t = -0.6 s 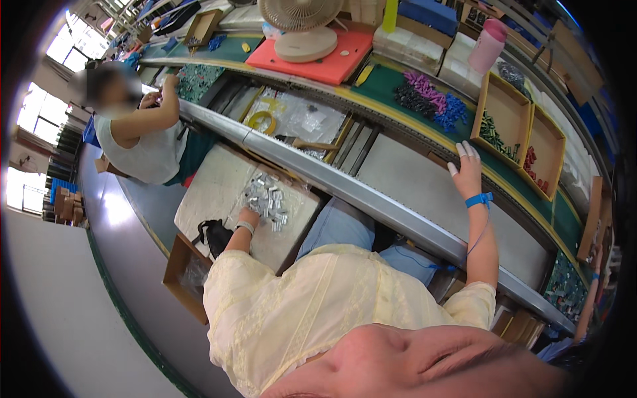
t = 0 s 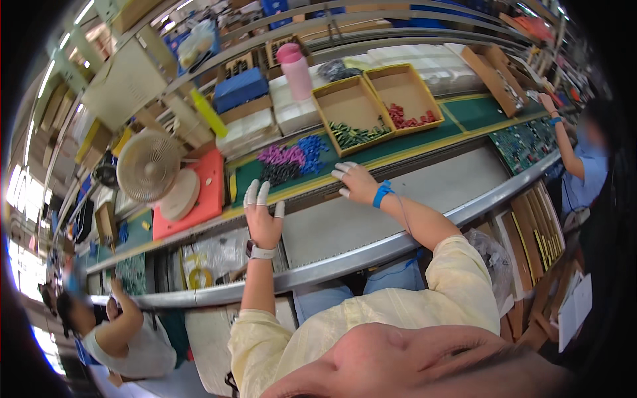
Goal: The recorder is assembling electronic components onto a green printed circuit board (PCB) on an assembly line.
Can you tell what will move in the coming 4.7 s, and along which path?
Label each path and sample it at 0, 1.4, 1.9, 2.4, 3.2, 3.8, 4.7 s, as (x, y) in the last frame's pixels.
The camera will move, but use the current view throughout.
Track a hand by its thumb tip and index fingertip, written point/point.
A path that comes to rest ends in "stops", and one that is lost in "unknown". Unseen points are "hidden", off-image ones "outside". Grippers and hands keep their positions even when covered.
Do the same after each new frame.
green printed circuit board: (130, 276) (130, 276) (130, 276) (130, 276) (130, 276) (130, 276) (181, 264)
left hand: (279, 206)/(267, 185) (306, 209)/(294, 184) (307, 210)/(298, 186) (308, 211)/(301, 188) (309, 211)/(306, 192) (288, 215)/(283, 198) (165, 280)/(157, 278)

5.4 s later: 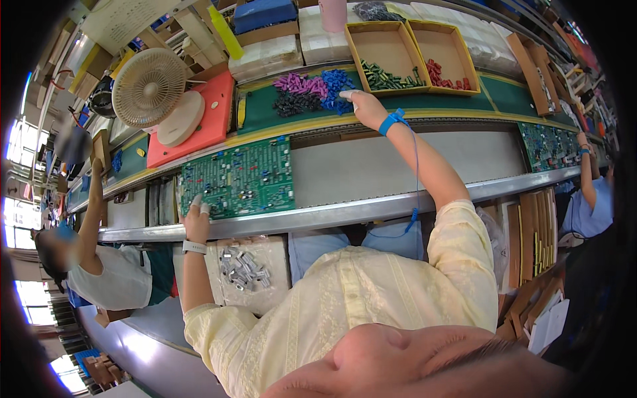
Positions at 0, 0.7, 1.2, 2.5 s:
green printed circuit board: (238, 179) (306, 171) stops
left hand: (205, 205)/(202, 195) (321, 141)/(321, 135) (334, 120)/(334, 115) (338, 161)/(336, 158)
right hand: (354, 103)/(342, 96) (344, 114)/(347, 109) (348, 130)/(352, 127) (353, 112)/(351, 108)

